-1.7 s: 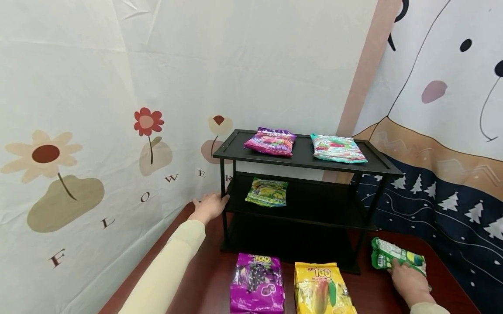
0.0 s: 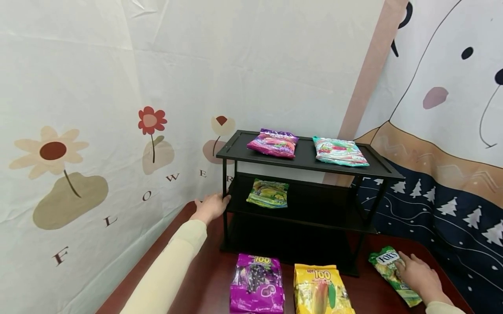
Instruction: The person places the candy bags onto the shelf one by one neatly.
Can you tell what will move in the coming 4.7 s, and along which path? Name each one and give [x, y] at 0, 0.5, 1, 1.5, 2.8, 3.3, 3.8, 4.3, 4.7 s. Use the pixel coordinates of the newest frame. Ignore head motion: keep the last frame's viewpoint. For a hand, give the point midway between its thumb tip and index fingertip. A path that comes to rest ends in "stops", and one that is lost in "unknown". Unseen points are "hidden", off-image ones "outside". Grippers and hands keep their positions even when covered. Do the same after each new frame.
green Fox's candy bag: [397, 275] [395, 275] [393, 280] [394, 280] [394, 282] [401, 257] [417, 243] [416, 238] [407, 234]
right hand: [391, 263] [387, 276] [389, 281] [404, 284] [402, 283] [411, 257] [422, 245] [424, 240] [411, 237]

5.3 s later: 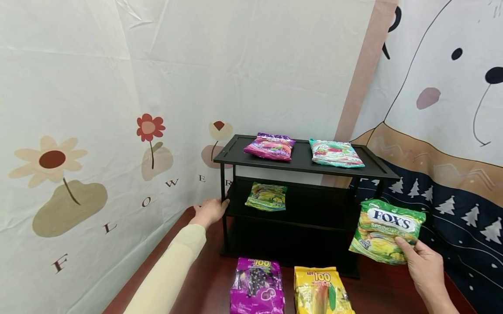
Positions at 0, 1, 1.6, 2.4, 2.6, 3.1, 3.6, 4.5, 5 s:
green Fox's candy bag: [387, 231] [365, 228] [353, 223] [339, 217] [337, 217] [333, 218] [333, 219] [334, 213] [334, 212]
right hand: [389, 235] [368, 230] [356, 226] [343, 214] [340, 213] [342, 211] [324, 229] [327, 230] [326, 233]

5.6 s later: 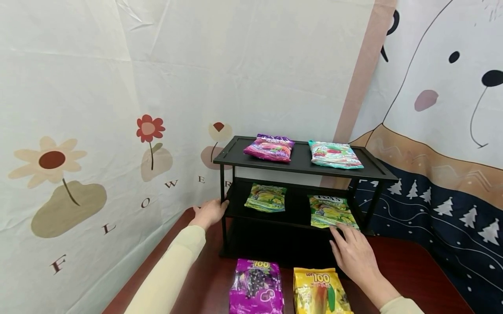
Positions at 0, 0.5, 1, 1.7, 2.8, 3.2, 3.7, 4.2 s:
right hand: [324, 234] [323, 234] [320, 233] [317, 233] [317, 241] [318, 252] [324, 262] [331, 284]

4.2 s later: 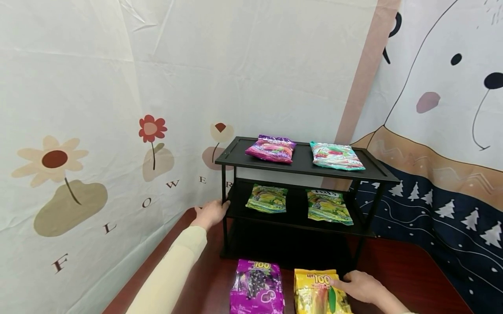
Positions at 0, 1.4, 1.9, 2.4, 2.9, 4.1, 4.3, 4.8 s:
yellow Lot 100 mango candy bag: [321, 297] hidden [319, 295] [319, 290] [323, 278] [324, 269] stops

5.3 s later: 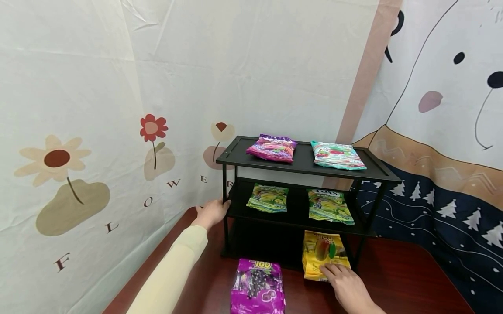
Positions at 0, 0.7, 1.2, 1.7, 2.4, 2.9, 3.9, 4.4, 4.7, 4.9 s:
yellow Lot 100 mango candy bag: [325, 256] [325, 256] [325, 252] [325, 248] stops
right hand: [319, 277] [315, 293] [313, 288] [313, 283] [313, 283] [316, 272] [354, 229] [362, 226] [366, 225] [366, 222]

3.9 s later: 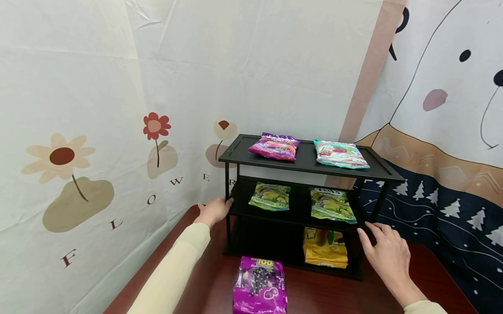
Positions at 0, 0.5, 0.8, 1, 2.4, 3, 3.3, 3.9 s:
right hand: [356, 228] [365, 225] [369, 224] [369, 221] [363, 225] stops

